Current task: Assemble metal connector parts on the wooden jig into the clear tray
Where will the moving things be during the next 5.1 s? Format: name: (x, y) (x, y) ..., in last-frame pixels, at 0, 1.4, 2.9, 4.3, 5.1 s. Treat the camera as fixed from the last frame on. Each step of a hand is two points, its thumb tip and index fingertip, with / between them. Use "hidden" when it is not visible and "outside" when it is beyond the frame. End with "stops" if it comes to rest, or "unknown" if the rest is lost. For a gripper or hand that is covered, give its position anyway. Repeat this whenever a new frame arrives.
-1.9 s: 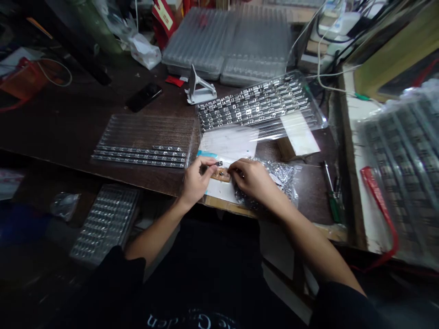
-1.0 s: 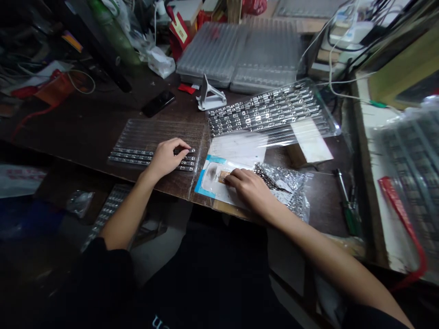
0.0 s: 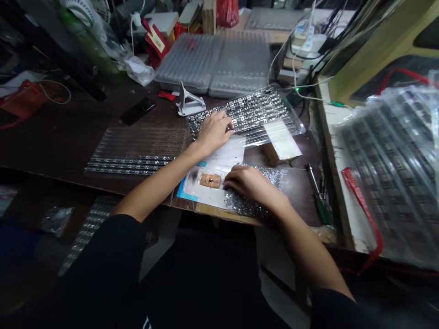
metal connector tube: (228, 128) (206, 179) (214, 178) (173, 154) hidden
left hand: (232, 131)/(232, 129) (208, 180)/(210, 180) (215, 178)/(215, 177) (174, 155)/(178, 152) (180, 150)/(183, 149)
right hand: (226, 182)/(225, 184) (220, 178)/(215, 178) (230, 180)/(229, 179) (212, 180)/(208, 182) (227, 182)/(226, 183)

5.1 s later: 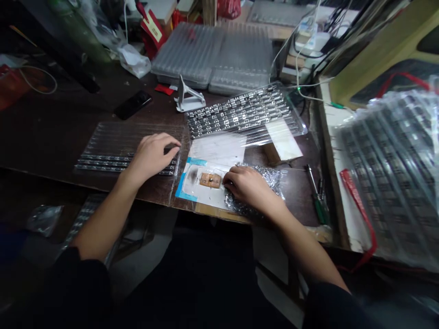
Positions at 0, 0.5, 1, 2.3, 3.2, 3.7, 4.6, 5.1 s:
metal connector tube: hidden (239, 123) (201, 164) (198, 179) (213, 177) (170, 150) hidden hidden
left hand: (178, 148)/(182, 147) (241, 128)/(242, 127) (205, 164)/(208, 163) (201, 180)/(202, 177) (217, 179)/(215, 179) (175, 152)/(173, 149) (165, 154)/(168, 154) (243, 126)/(246, 124)
right hand: (227, 183)/(226, 183) (226, 179)/(222, 180) (231, 174)/(223, 176) (209, 184)/(207, 182) (231, 175)/(222, 173) (210, 182)/(207, 184) (226, 185)/(223, 184) (227, 183)/(222, 184)

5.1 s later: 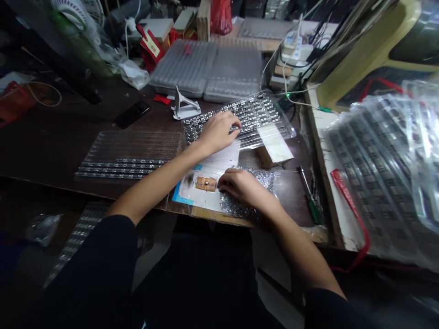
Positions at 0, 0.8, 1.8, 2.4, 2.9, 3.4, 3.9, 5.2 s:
metal connector tube: (235, 128) (220, 142) (201, 181) (201, 182) (192, 175) (196, 177) (209, 182) (164, 162)
left hand: (235, 131)/(238, 129) (221, 144)/(224, 141) (206, 184)/(203, 182) (205, 184)/(204, 182) (198, 178)/(197, 177) (199, 178)/(199, 177) (211, 182)/(210, 183) (167, 161)/(169, 160)
right hand: (222, 185)/(217, 186) (220, 179)/(218, 181) (216, 182)/(209, 182) (216, 182)/(208, 183) (212, 180)/(208, 180) (213, 186)/(212, 182) (221, 184)/(221, 184) (212, 180)/(207, 182)

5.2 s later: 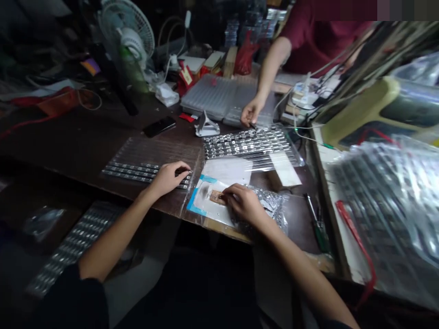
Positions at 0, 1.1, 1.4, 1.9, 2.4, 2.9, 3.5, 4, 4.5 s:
metal connector tube: hidden hidden (257, 128) (249, 163) (215, 181) (210, 185) (199, 186) (212, 190) (209, 190)
left hand: (189, 170)/(190, 170) (186, 169)/(186, 172) (180, 168)/(183, 171) (201, 169)/(207, 168) (213, 185)/(216, 180) (209, 185)/(210, 182) (201, 188)/(199, 182) (215, 191)/(214, 188) (211, 191)/(212, 188)
right hand: (228, 194)/(222, 195) (280, 163)/(269, 165) (258, 133)/(264, 133) (252, 161)/(257, 174) (230, 191)/(223, 191) (228, 192)/(222, 193) (230, 192)/(224, 189) (229, 192)/(226, 192) (224, 198)/(218, 198)

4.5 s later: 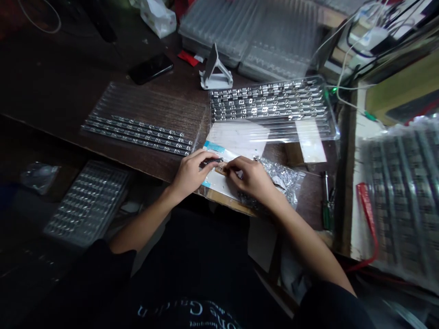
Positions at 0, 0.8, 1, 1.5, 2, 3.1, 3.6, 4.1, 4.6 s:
metal connector tube: (215, 161) (221, 168) (221, 168) (217, 161) (215, 162) (237, 168) stops
left hand: (218, 162)/(219, 158) (225, 169)/(227, 166) (225, 170)/(227, 167) (218, 162)/(220, 159) (219, 162)/(220, 160) (241, 169)/(239, 169) stops
right hand: (232, 171)/(225, 170) (250, 176)/(249, 178) (250, 178)/(246, 175) (243, 173)/(238, 172) (239, 171)/(237, 173) (254, 163)/(244, 161) stops

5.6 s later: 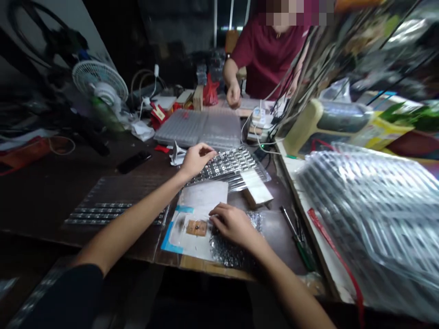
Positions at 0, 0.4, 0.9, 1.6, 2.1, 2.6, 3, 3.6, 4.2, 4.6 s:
metal connector tube: (209, 152) (222, 119) hidden hidden hidden hidden hidden hidden hidden hidden
metal connector tube: hidden hidden (227, 166) (194, 205) (186, 224) (184, 225) (184, 225) (188, 226) (191, 227) (187, 226)
left hand: (214, 153)/(213, 153) (223, 121)/(224, 120) (228, 168)/(230, 167) (196, 203)/(200, 202) (187, 223)/(187, 222) (185, 224)/(185, 222) (184, 224)/(185, 222) (190, 226)/(189, 224) (193, 228)/(194, 227) (189, 227)/(189, 224)
right hand: (212, 217)/(209, 217) (210, 220)/(206, 220) (219, 226)/(218, 229) (214, 224)/(212, 227) (200, 221)/(194, 225) (198, 222)/(193, 224) (196, 231)/(190, 231) (210, 230)/(210, 231) (203, 222)/(200, 224) (195, 230)/(191, 232)

